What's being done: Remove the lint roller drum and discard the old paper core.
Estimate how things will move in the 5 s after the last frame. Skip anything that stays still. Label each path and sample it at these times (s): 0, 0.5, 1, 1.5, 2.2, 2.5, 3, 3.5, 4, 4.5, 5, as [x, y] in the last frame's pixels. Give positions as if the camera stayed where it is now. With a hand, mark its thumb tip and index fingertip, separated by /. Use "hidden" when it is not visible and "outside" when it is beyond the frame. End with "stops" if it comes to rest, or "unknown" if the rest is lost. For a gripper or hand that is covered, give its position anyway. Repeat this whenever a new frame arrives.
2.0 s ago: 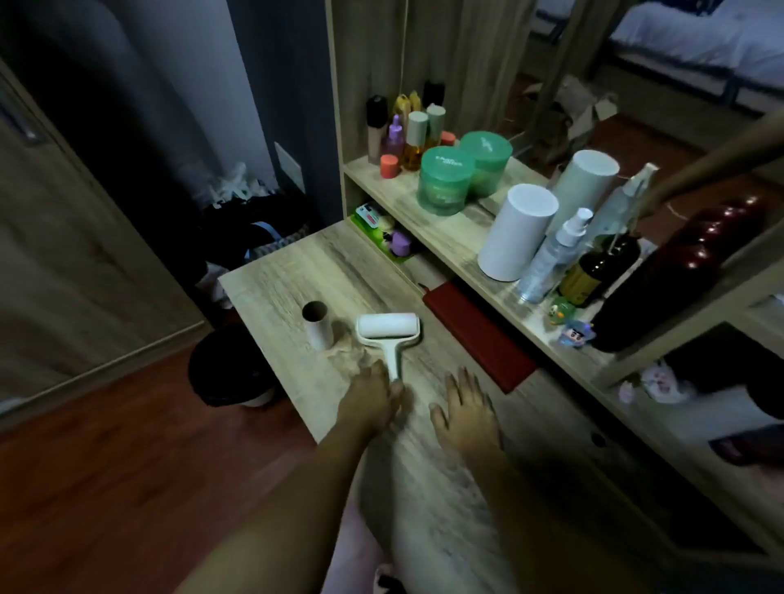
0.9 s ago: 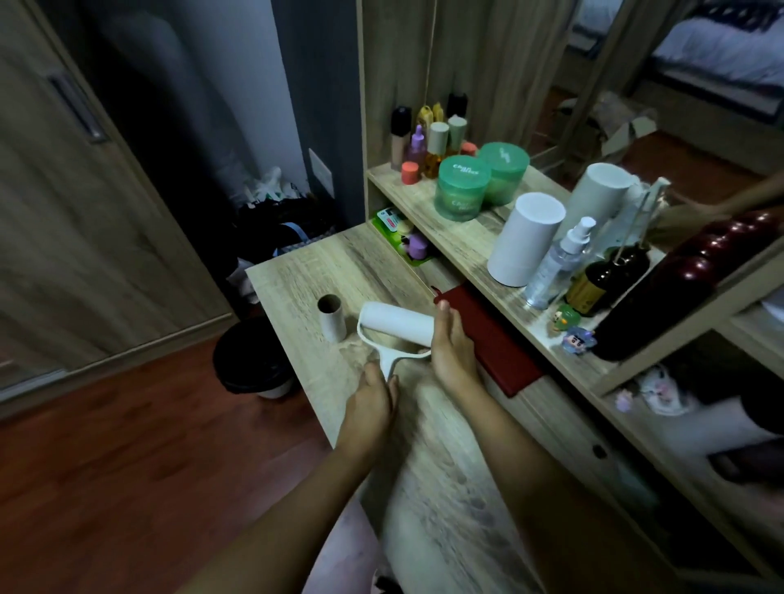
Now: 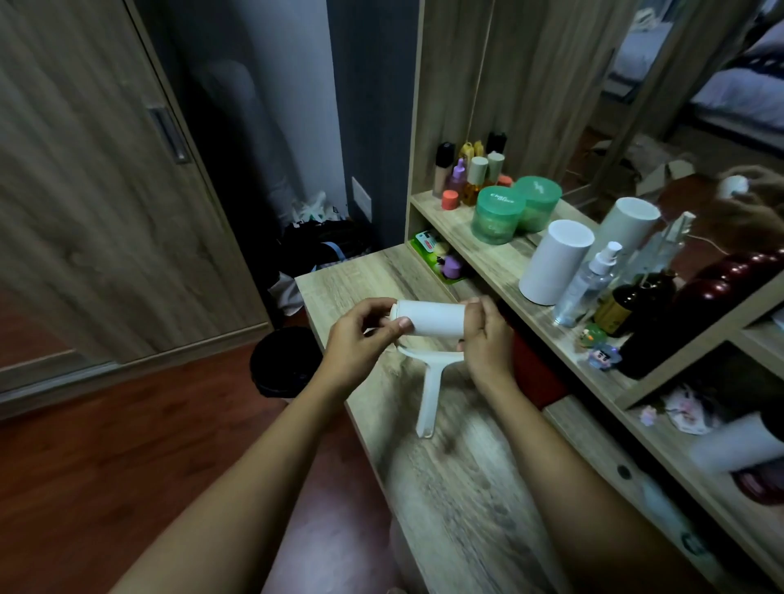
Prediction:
white lint roller handle: [435, 364] [442, 374] [430, 386] [444, 392] [465, 399] [468, 404] [460, 441] stops
white paper roll: [432, 318] [436, 327] [431, 333] [429, 337] [446, 350] [444, 360] [402, 365] [413, 364] [425, 355] [410, 361] [400, 366]
round white end cap: hidden hidden hidden hidden hidden hidden [424, 358] [438, 359] [451, 352] [453, 357] [445, 375]
left hand: [405, 322]/[398, 305] [412, 327]/[397, 325] [405, 321]/[411, 301] [410, 329]/[404, 306] [417, 348]/[409, 335] [414, 356]/[410, 344] [381, 364]/[374, 359] [390, 363]/[385, 356] [399, 354]/[395, 344] [385, 361]/[380, 351] [374, 364]/[370, 356]
right hand: [472, 300]/[457, 305] [474, 308]/[460, 316] [472, 315]/[457, 326] [468, 317]/[457, 325] [487, 340]/[471, 332] [482, 349]/[468, 345] [477, 392]/[468, 391] [470, 394]/[464, 393] [454, 348]/[448, 341] [452, 356]/[453, 347] [450, 354]/[448, 351]

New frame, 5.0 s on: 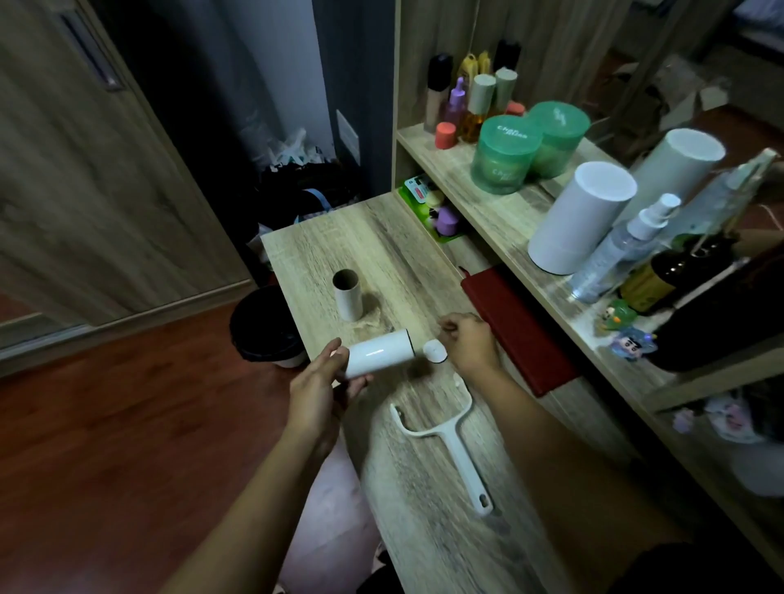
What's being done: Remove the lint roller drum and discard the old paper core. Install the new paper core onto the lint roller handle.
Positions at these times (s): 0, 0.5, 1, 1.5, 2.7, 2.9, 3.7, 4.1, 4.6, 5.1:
white paper roll: [377, 353] [427, 341] [447, 303] [446, 305] [260, 297] [284, 321] [284, 336] stops
round white end cap: hidden hidden [387, 355] [399, 366] hidden hidden hidden hidden [394, 367] [394, 367]
left hand: [346, 350]/[343, 338] [388, 336]/[392, 321] [398, 360]/[387, 344] [398, 371]/[394, 348] [173, 273]/[166, 274] [204, 302]/[196, 304] [233, 326]/[233, 332] [222, 308]/[215, 313] [153, 223]/[156, 230] [194, 276]/[194, 276]
right hand: [442, 330]/[439, 324] [438, 338]/[440, 322] [458, 313]/[472, 300] [458, 314]/[469, 300] [205, 277]/[233, 278] [241, 308]/[261, 304] [262, 323]/[281, 318] [249, 307]/[267, 304] [198, 232]/[217, 231] [248, 314]/[261, 301]

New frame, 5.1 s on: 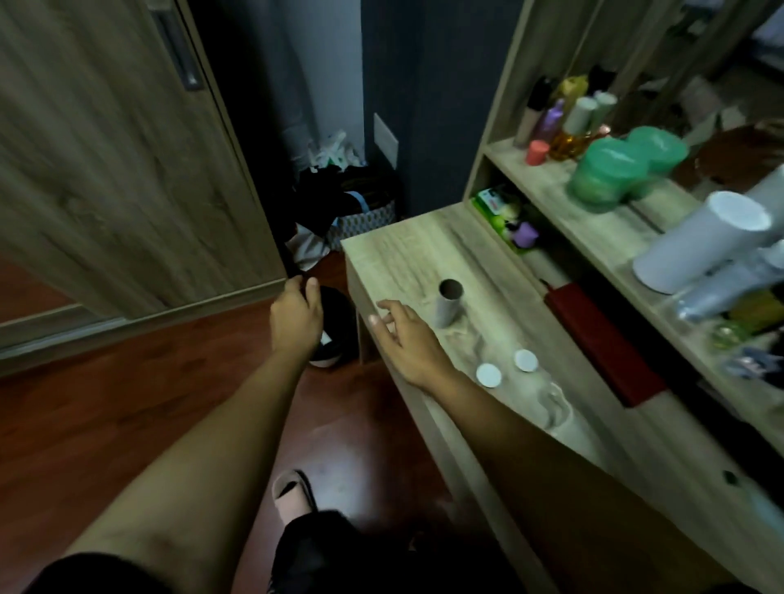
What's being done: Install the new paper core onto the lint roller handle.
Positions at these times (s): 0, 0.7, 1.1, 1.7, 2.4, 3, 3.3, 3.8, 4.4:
white paper roll: [448, 303] [448, 303] [456, 294] [502, 309] [532, 331] [564, 345] [585, 352] [590, 362] [585, 356]
round white end cap: [526, 360] [526, 360] [520, 362] [553, 328] [567, 337] [587, 358] hidden hidden hidden
round white end cap: [489, 375] [489, 375] [489, 375] [489, 375] [489, 375] [489, 375] [491, 376] [505, 358] [529, 328]
left hand: [316, 282]/[307, 281] [465, 296]/[452, 253] [460, 297]/[454, 272] [468, 289]/[473, 289] [501, 305]/[489, 295] [531, 299]/[530, 297] [501, 372]/[507, 362] [514, 369]/[504, 352] [556, 335]/[547, 315]
right hand: [380, 322]/[381, 308] [530, 373]/[531, 332] [521, 370]/[512, 344] [547, 343]/[560, 308] [562, 353]/[567, 316] [563, 373]/[574, 331] [590, 387]/[603, 361] [596, 395]/[611, 374] [575, 385]/[590, 358]

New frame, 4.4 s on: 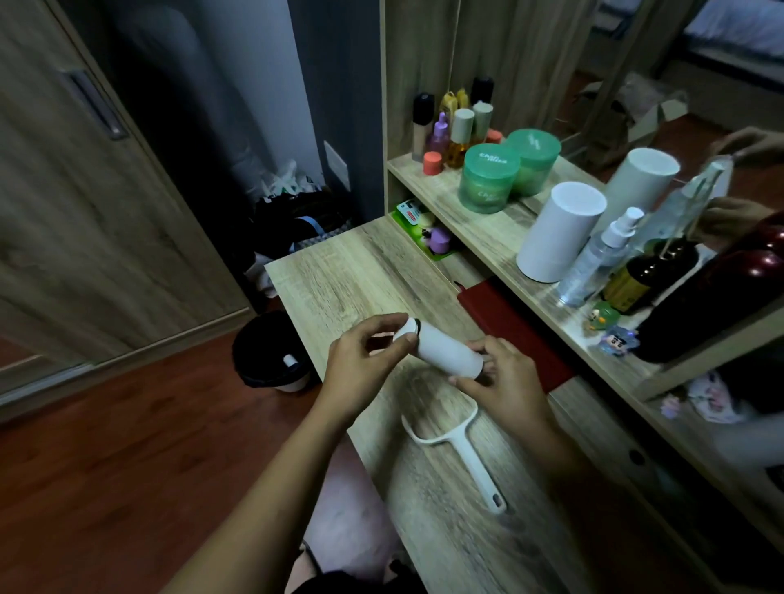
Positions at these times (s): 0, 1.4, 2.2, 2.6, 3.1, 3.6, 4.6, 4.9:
white lint roller handle: [458, 437] [458, 437] [466, 394] [451, 361] [443, 360] [443, 363] [438, 359] [438, 355]
white paper roll: [447, 352] [396, 329] [370, 342] [390, 356] stops
round white end cap: hidden [432, 328] [382, 338] [400, 382] [391, 396] [394, 401] stops
round white end cap: [407, 331] [352, 331] [367, 325] [373, 322] hidden hidden hidden hidden
left hand: [412, 334]/[408, 316] [365, 315]/[359, 326] [371, 335]/[375, 338] [389, 325]/[386, 321] [398, 333]/[397, 315] [409, 350]/[393, 321] [410, 361]/[394, 315] [414, 366]/[403, 319]
right hand: [451, 380]/[463, 353] [449, 362]/[446, 320] [460, 377]/[468, 411] [441, 344]/[467, 368] [428, 347]/[458, 365] [431, 348]/[458, 367] [429, 341]/[451, 359] [427, 337]/[446, 357]

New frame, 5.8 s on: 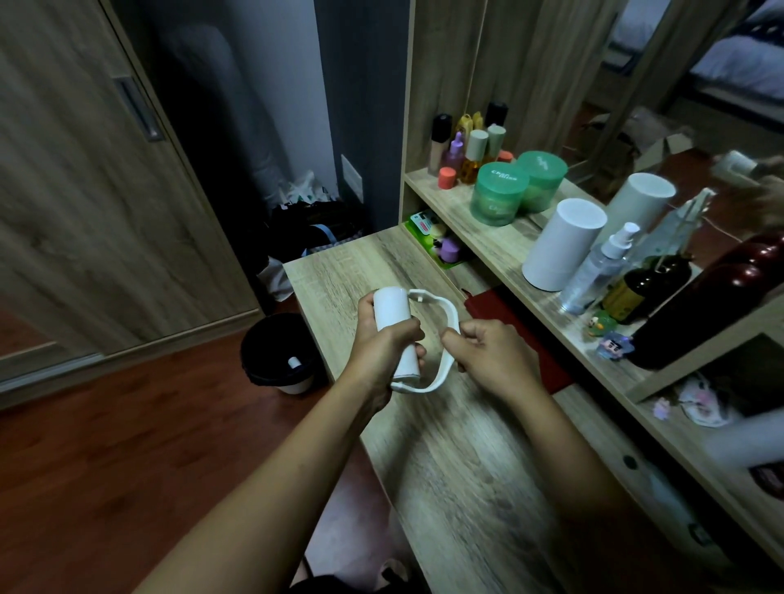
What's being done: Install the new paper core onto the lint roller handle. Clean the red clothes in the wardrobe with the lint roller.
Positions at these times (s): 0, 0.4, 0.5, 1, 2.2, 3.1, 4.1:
white lint roller handle: [452, 343] [449, 342] [449, 342] [434, 365] [461, 361] [301, 273] [168, 121]
white paper roll: [396, 329] [399, 335] [400, 336] [402, 333] [443, 318] [279, 235] [153, 94]
left hand: [419, 331]/[397, 296] [420, 344]/[406, 300] [421, 349]/[410, 303] [422, 349]/[402, 312] [395, 333]/[397, 311] [194, 247]/[198, 231] [103, 138]/[98, 140]
right hand: [444, 326]/[463, 350] [443, 322]/[462, 347] [442, 323]/[462, 350] [441, 345]/[431, 366] [460, 366]/[446, 369] [284, 280]/[296, 278] [155, 122]/[165, 132]

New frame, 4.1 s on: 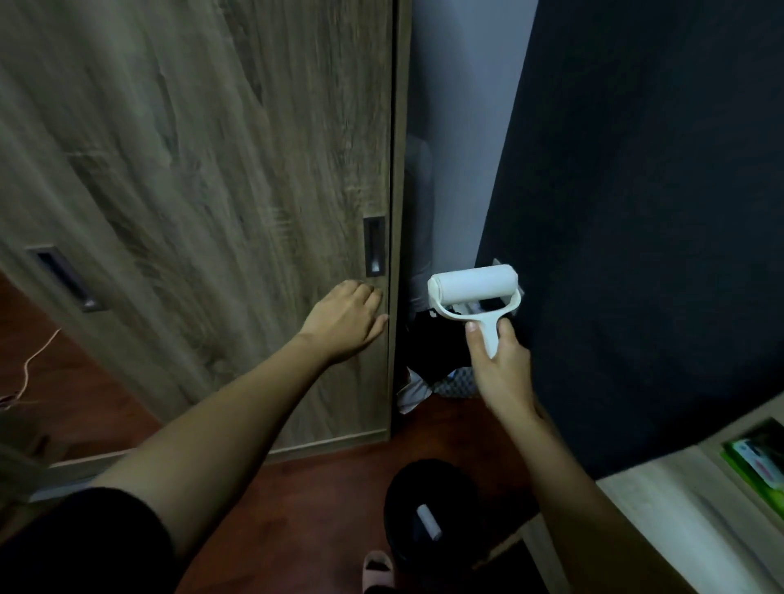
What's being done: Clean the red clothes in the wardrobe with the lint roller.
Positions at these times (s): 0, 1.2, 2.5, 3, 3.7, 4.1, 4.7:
white lint roller handle: [488, 322] [404, 229] [193, 203] [221, 185] [255, 129] [119, 117] [63, 151]
white paper roll: [474, 284] [396, 197] [178, 170] [208, 151] [235, 101] [76, 87] [19, 131]
wooden sliding wardrobe door: [233, 214] [189, 186] outside outside stops
red polo shirt on a pink hanger: hidden hidden [139, 128] [139, 128] [121, 129] [97, 117] [78, 98]
left hand: [381, 321]/[361, 311] [310, 266]/[316, 257] [52, 297]/[68, 285] [127, 243]/[122, 244] [58, 138]/[67, 155] outside outside
right hand: [472, 323]/[475, 332] [390, 229]/[396, 243] [179, 205]/[189, 211] [204, 187]/[218, 198] [239, 133]/[247, 141] [113, 121]/[108, 127] [57, 149]/[68, 162]

